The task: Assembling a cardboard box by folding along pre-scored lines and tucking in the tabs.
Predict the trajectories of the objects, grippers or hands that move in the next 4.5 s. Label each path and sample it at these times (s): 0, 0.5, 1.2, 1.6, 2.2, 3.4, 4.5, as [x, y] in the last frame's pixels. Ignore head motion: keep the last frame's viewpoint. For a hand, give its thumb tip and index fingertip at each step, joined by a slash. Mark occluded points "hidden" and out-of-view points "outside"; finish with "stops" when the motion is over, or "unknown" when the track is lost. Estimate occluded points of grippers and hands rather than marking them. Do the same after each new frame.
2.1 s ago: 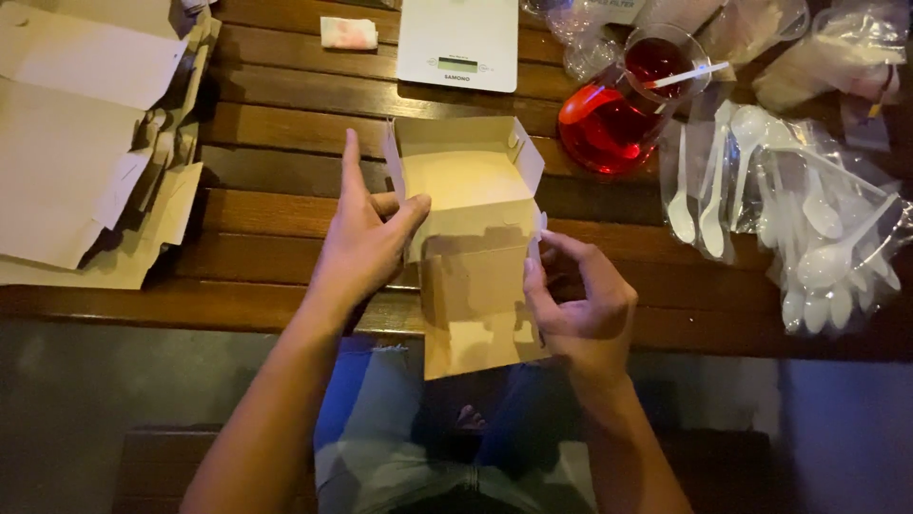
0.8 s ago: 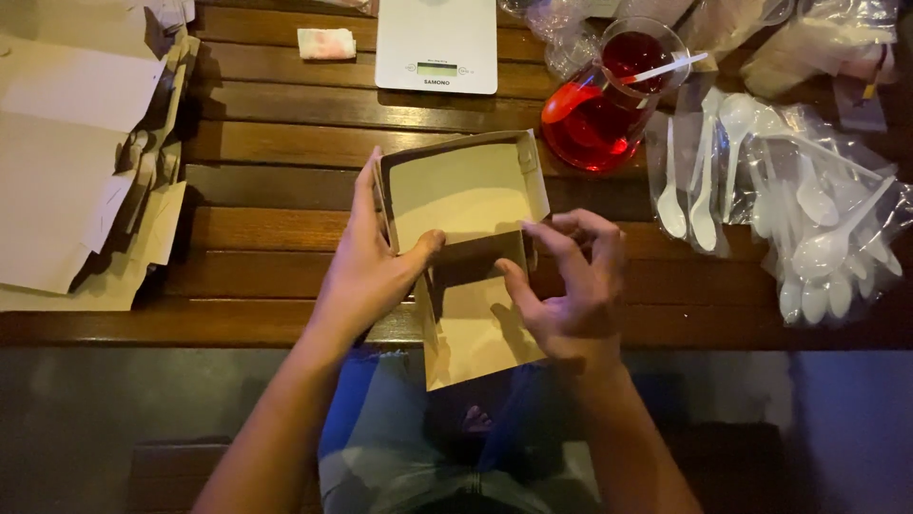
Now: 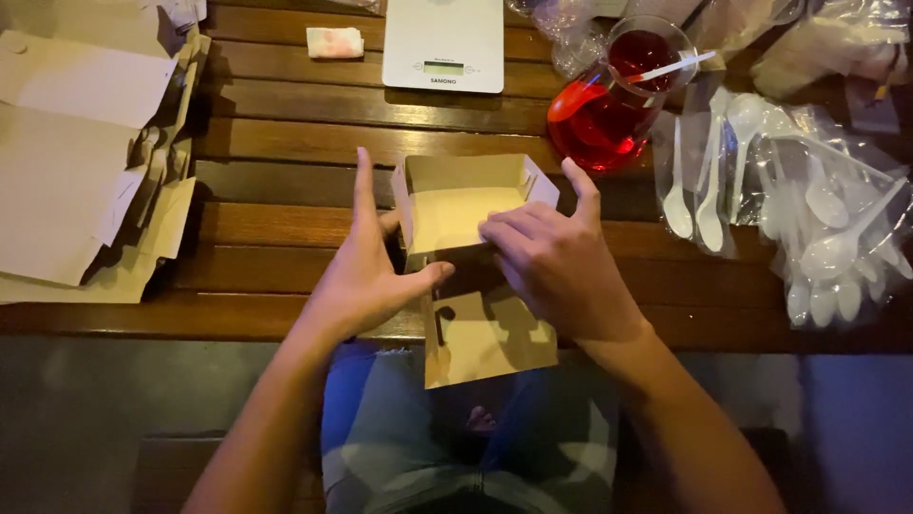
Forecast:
left hand: [449, 268]/[352, 148] [449, 258]/[440, 247] [450, 248]/[443, 252] [452, 245]/[438, 249] [567, 322]/[534, 266] [515, 298]/[474, 208] [510, 298]/[449, 199]
right hand: [490, 245]/[481, 236] [488, 244]/[478, 233] [496, 263]/[486, 233] [543, 248]/[547, 213] [535, 244]/[539, 214] [524, 272]/[533, 217] [524, 274]/[536, 213]

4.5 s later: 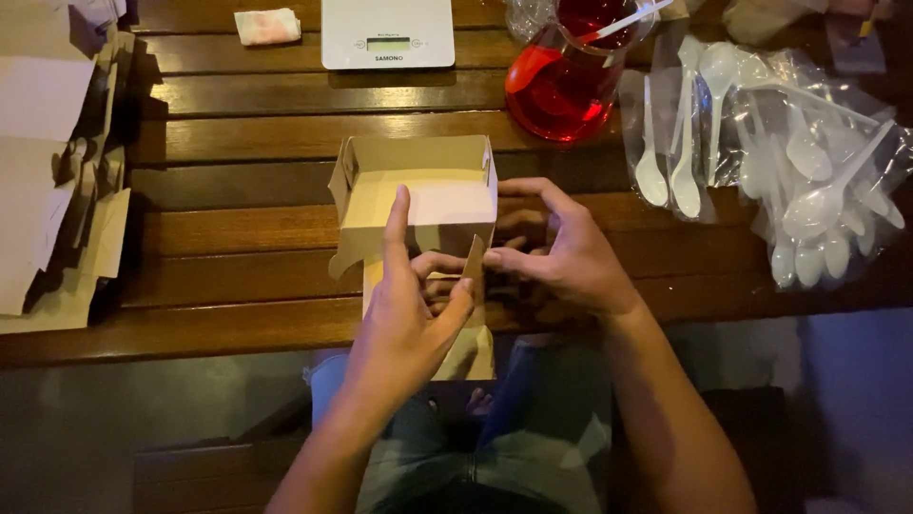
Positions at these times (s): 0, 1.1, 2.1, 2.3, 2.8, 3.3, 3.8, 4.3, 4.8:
left hand: [469, 289]/[396, 188] [466, 278]/[390, 190] [477, 284]/[413, 189] [473, 279]/[409, 189] [478, 287]/[412, 188] [476, 285]/[417, 190] [479, 276]/[437, 189] [487, 283]/[439, 190] [487, 310]/[450, 220]
right hand: [485, 261]/[494, 194] [483, 259]/[497, 222] [486, 256]/[498, 233] [486, 261]/[490, 233] [487, 260]/[495, 235] [487, 262]/[493, 239] [489, 255]/[497, 232] [500, 236]/[504, 222] [494, 262]/[506, 215]

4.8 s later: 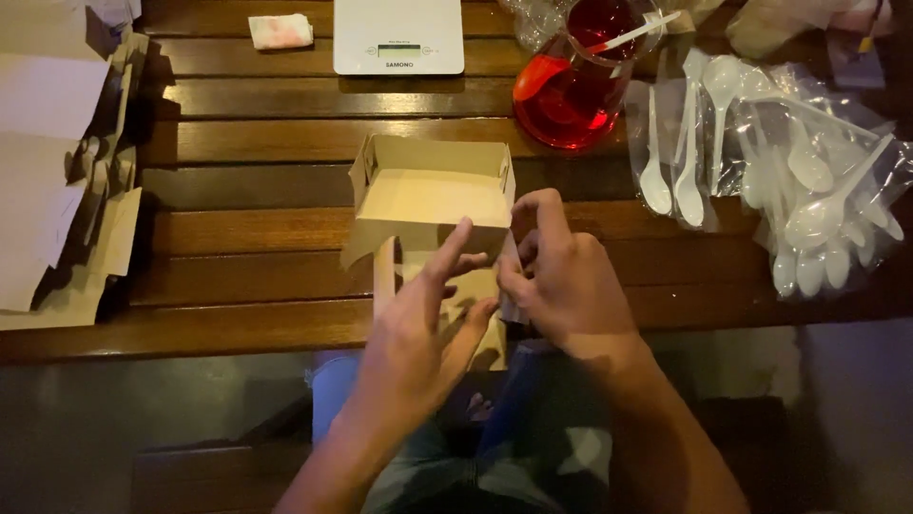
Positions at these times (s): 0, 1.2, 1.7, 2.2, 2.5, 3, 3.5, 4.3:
left hand: [494, 313]/[461, 223] [378, 259]/[351, 195] [380, 271]/[352, 201] [390, 271]/[347, 199] [394, 269]/[344, 199] [376, 270]/[347, 199] [379, 272]/[335, 193] [375, 267]/[325, 187]
right hand: [501, 265]/[513, 220] [405, 299]/[425, 253] [421, 287]/[441, 240] [423, 286]/[441, 241] [421, 289]/[431, 248] [420, 294]/[416, 267] [413, 295]/[405, 271] [393, 302]/[383, 263]

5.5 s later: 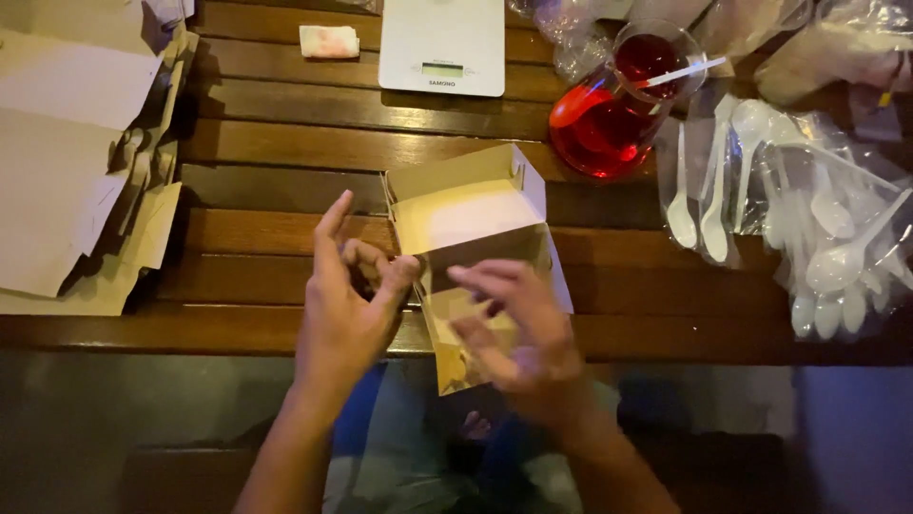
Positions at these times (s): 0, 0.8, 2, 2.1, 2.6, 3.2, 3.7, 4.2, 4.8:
left hand: [412, 259]/[344, 195] [406, 263]/[343, 135] [410, 269]/[350, 146] [406, 270]/[349, 146] [423, 253]/[324, 152] [368, 260]/[351, 224] [428, 379]/[356, 268] [401, 344]/[342, 276] [433, 361]/[410, 313]
right hand: [458, 323]/[456, 274] [542, 271]/[562, 201] [546, 264]/[566, 179] [544, 265]/[567, 178] [557, 262]/[583, 211] [564, 274]/[568, 252] [593, 286]/[579, 245] [540, 362]/[562, 258] [542, 343]/[542, 275]

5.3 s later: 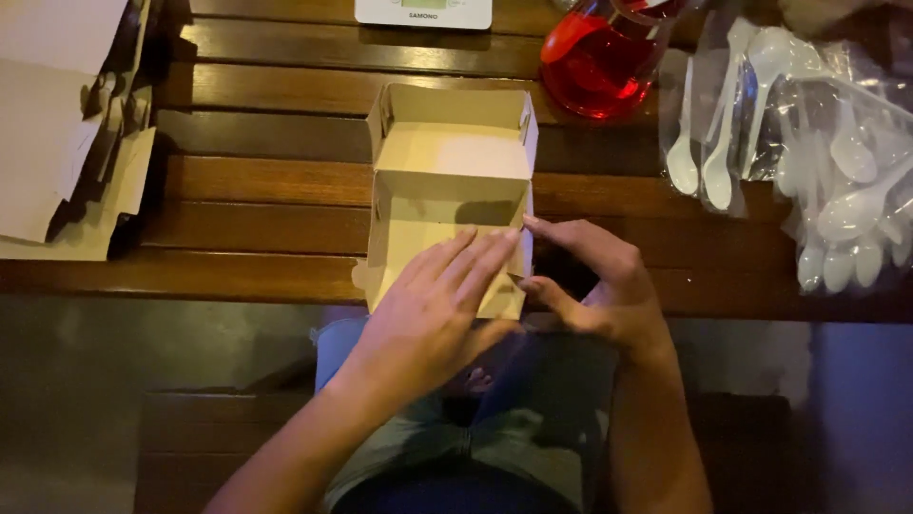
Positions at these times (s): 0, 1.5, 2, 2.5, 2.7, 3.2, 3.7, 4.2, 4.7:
brown cardboard clamshell box: [451, 196] [456, 185] [460, 183] [463, 183] stops
left hand: [520, 329]/[514, 237] [520, 250]/[502, 159] [518, 240]/[474, 129] [513, 236]/[455, 119] [516, 240]/[454, 123] [524, 244]/[487, 122] [533, 244]/[497, 129] [541, 249]/[498, 133] [539, 258]/[503, 135]
right hand: [522, 285]/[529, 222] [526, 280]/[527, 251] [523, 281]/[521, 253] [525, 284]/[524, 262] [522, 283]/[522, 263] [518, 281]/[525, 265] [522, 281]/[528, 259] [525, 279]/[531, 241] [528, 272]/[527, 235]

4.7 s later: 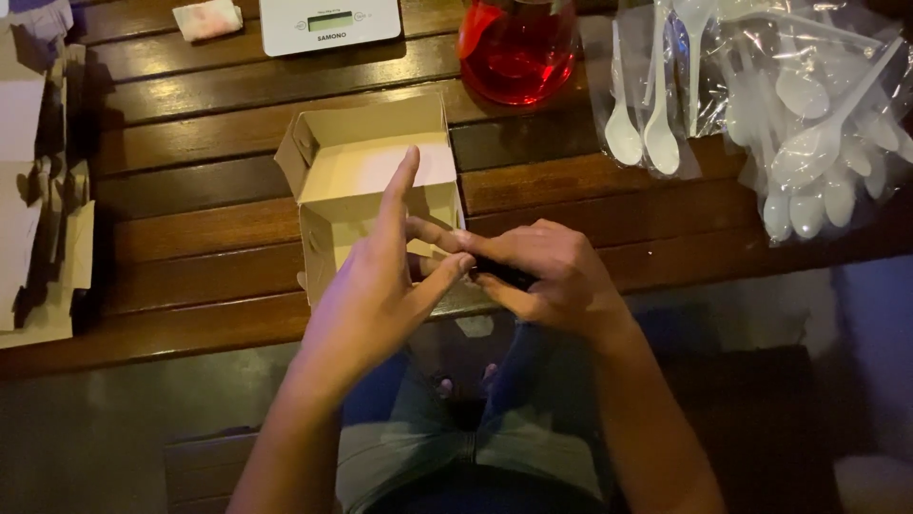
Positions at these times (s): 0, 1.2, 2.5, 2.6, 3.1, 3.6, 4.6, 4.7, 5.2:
brown cardboard clamshell box: [379, 200] [360, 205] [345, 189] [333, 181] [306, 190] [305, 207] [333, 224] [330, 226] [324, 230]
left hand: [470, 264]/[412, 147] [425, 267]/[378, 188] [296, 298]/[276, 252] [308, 294]/[286, 250] [286, 297]/[258, 261] [276, 305]/[213, 272] [277, 311]/[244, 292] [279, 319]/[244, 286] [255, 306]/[241, 296]
right hand: [477, 276]/[462, 241] [478, 280]/[471, 215] [329, 264]/[335, 205] [326, 264]/[337, 193] [285, 263]/[295, 232] [287, 278]/[304, 224] [301, 276]/[289, 253] [298, 278]/[303, 229] [292, 275]/[305, 233]

